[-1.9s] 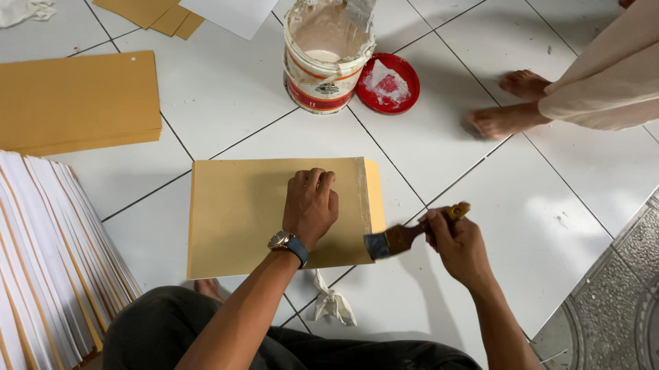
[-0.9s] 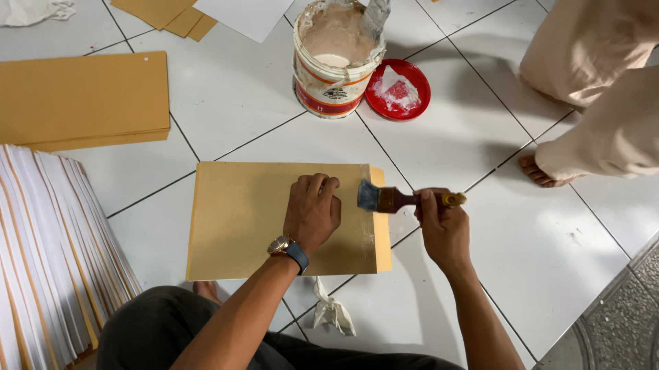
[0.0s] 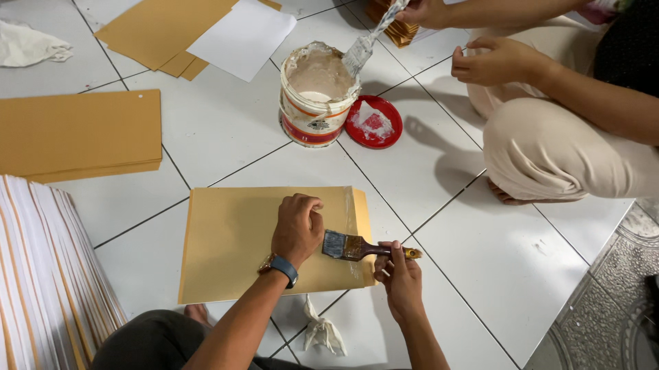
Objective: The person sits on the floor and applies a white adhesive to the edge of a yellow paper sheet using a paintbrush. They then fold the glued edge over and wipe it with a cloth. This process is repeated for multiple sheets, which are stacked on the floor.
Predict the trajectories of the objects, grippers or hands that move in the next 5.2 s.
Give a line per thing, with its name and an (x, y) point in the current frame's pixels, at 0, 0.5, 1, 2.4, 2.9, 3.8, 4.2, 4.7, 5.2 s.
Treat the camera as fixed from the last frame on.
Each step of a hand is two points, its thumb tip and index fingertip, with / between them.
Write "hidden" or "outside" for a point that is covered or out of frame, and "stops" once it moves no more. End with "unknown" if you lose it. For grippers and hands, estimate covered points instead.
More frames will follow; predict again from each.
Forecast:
dark-handled paintbrush: (369, 249) (384, 229) (383, 222) (384, 187) (384, 201) (388, 221) (384, 222) stops
left hand: (311, 215)/(321, 208) (312, 212)/(321, 210) (312, 213)/(321, 212) (313, 212)/(320, 215) (312, 210)/(319, 212) (306, 206)/(308, 205) (304, 206)/(305, 196) (276, 202)/(239, 185) (274, 201)/(238, 185)
right hand: (397, 243)/(379, 246) (406, 226)/(394, 226) (402, 222)/(391, 221) (404, 183)/(393, 188) (401, 196)/(392, 203) (406, 219)/(398, 219) (408, 219)/(393, 220) (405, 219)/(392, 225) (399, 221)/(390, 221)

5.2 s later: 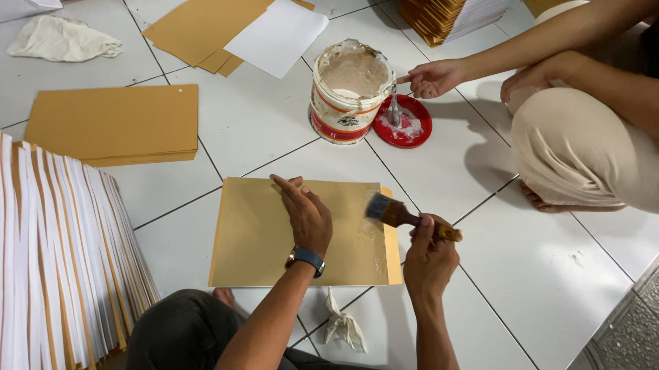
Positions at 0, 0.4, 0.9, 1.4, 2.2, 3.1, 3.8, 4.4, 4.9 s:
dark-handled paintbrush: (411, 219) (414, 223) (413, 223) (415, 203) (386, 213) (409, 309) (441, 148) (427, 152) (427, 152)
left hand: (305, 192)/(272, 175) (296, 194)/(263, 173) (314, 193)/(310, 171) (333, 196)/(336, 192) (334, 198)/(336, 192) (333, 198)/(336, 191) (335, 195)/(338, 188) (342, 200)/(345, 196) (346, 203)/(349, 202)
right hand: (431, 219)/(421, 219) (438, 222)/(425, 221) (435, 220)/(423, 221) (419, 203)/(418, 199) (388, 227)/(383, 219) (413, 325)/(407, 309) (461, 152)/(450, 154) (424, 225)/(418, 224) (407, 261)/(405, 258)

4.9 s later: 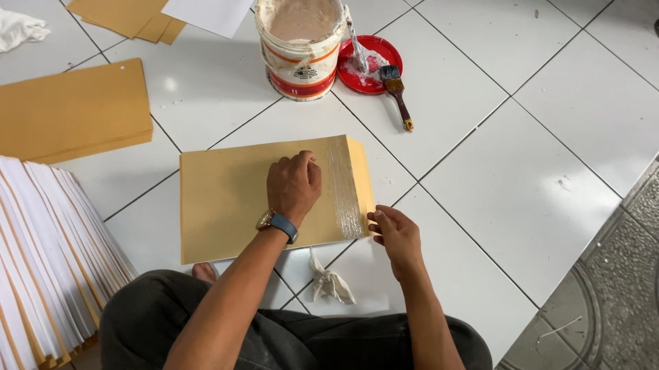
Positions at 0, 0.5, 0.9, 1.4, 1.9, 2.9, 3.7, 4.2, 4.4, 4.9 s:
small white cloth: (329, 282) (329, 282) (329, 282) (329, 282) (329, 282) (329, 282) (354, 187) (350, 151) (353, 169) (345, 141)
left hand: (308, 163)/(311, 161) (318, 168)/(312, 160) (336, 177)/(326, 187) (341, 188)/(331, 195) (340, 189)/(329, 197) (341, 190)/(333, 200) stops
right hand: (378, 213)/(378, 210) (378, 208)/(380, 208) (351, 211)/(348, 207) (342, 210)/(341, 210) (336, 227)/(354, 208) (358, 267)/(354, 265) (349, 186)/(356, 183) (346, 149)/(350, 146) (348, 167)/(355, 164) (344, 133)/(345, 137)

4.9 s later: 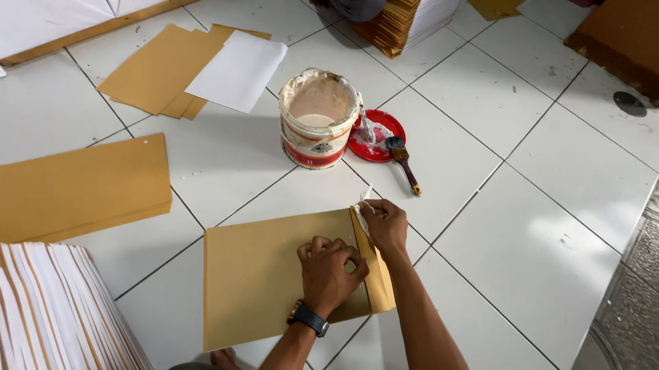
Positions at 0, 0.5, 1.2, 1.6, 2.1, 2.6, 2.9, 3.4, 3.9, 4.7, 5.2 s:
small white cloth: (362, 211) (368, 230) (371, 254) (385, 302) (358, 225) (348, 214) (369, 280) (362, 240) (379, 310) (358, 219) (362, 219)
left hand: (363, 260)/(358, 268) (362, 260)/(354, 270) (357, 259)/(347, 271) (360, 263)/(348, 272) (356, 261)/(347, 274) (351, 258)/(341, 269) (340, 250)/(333, 264) (335, 247)/(331, 263) (337, 249)/(334, 262) (350, 247)/(341, 224) (357, 250)/(342, 223)
right hand: (363, 204)/(363, 207) (364, 225)/(368, 223) (370, 245)/(374, 244) (379, 298)/(386, 297) (350, 220)/(367, 217) (343, 205)/(363, 204) (353, 277)/(385, 257) (348, 235)/(382, 218) (368, 301)/(395, 284) (359, 207)/(364, 203) (364, 217)/(373, 205)

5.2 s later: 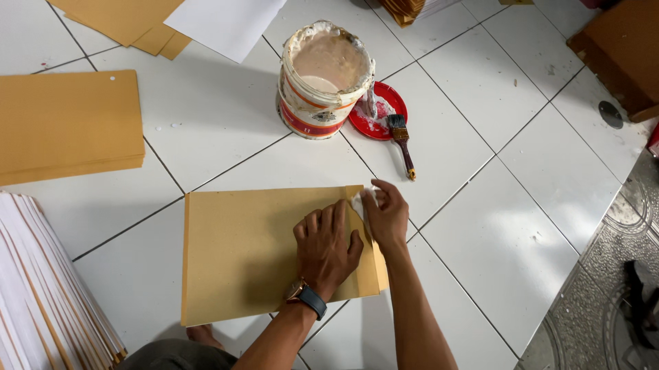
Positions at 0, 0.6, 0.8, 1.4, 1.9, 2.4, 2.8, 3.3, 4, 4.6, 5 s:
small white cloth: (362, 200) (360, 207) (365, 224) (363, 346) (363, 346) (369, 340) (376, 328) (358, 233) (320, 191) (334, 207) (337, 204)
yellow paper envelope: (278, 253) (277, 249) (277, 248) (274, 249) (279, 249) (267, 242) (274, 221) (262, 263) stops
left hand: (353, 232)/(341, 202) (354, 230)/(342, 202) (353, 231)/(342, 204) (345, 230)/(345, 218) (355, 245)/(353, 228) (300, 274)/(317, 245) (268, 167)/(249, 155) (291, 220)/(281, 185) (301, 220)/(286, 187) (330, 229)/(293, 191) (330, 228)/(294, 190)
right hand: (363, 197)/(373, 186) (364, 199)/(379, 185) (367, 211)/(379, 198) (382, 315)/(385, 301) (382, 284)/(388, 268) (363, 333)/(367, 309) (372, 334)/(368, 320) (360, 229)/(359, 210) (317, 180)/(322, 176) (331, 200)/(335, 191) (333, 196)/(337, 188)

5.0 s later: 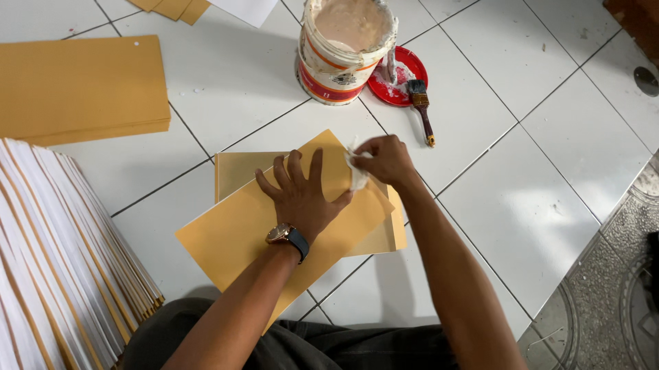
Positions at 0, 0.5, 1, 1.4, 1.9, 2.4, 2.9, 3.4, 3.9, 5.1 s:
dark-handled paintbrush: (422, 110) (422, 110) (422, 110) (422, 110) (422, 110) (422, 110) (422, 110) (422, 110) (422, 110) (401, 13)
small white cloth: (357, 168) (416, 247) (380, 310) (380, 310) (380, 310) (380, 310) (380, 310) (380, 310) (380, 310) hidden
yellow paper envelope: (286, 228) (281, 220) (288, 213) (346, 225) (357, 194) (17, 249) outside outside stops
left hand: (351, 190)/(317, 152) (354, 192)/(316, 155) (328, 177)/(298, 155) (337, 194)/(311, 168) outside outside outside outside (333, 212)/(337, 197) (334, 206)/(328, 192)
right hand: (353, 161)/(357, 153) (418, 243)/(418, 237) (315, 272)/(304, 276) (381, 274)/(368, 280) outside outside outside (247, 299)/(242, 281) (427, 181)/(421, 174) (411, 21)/(421, 25)

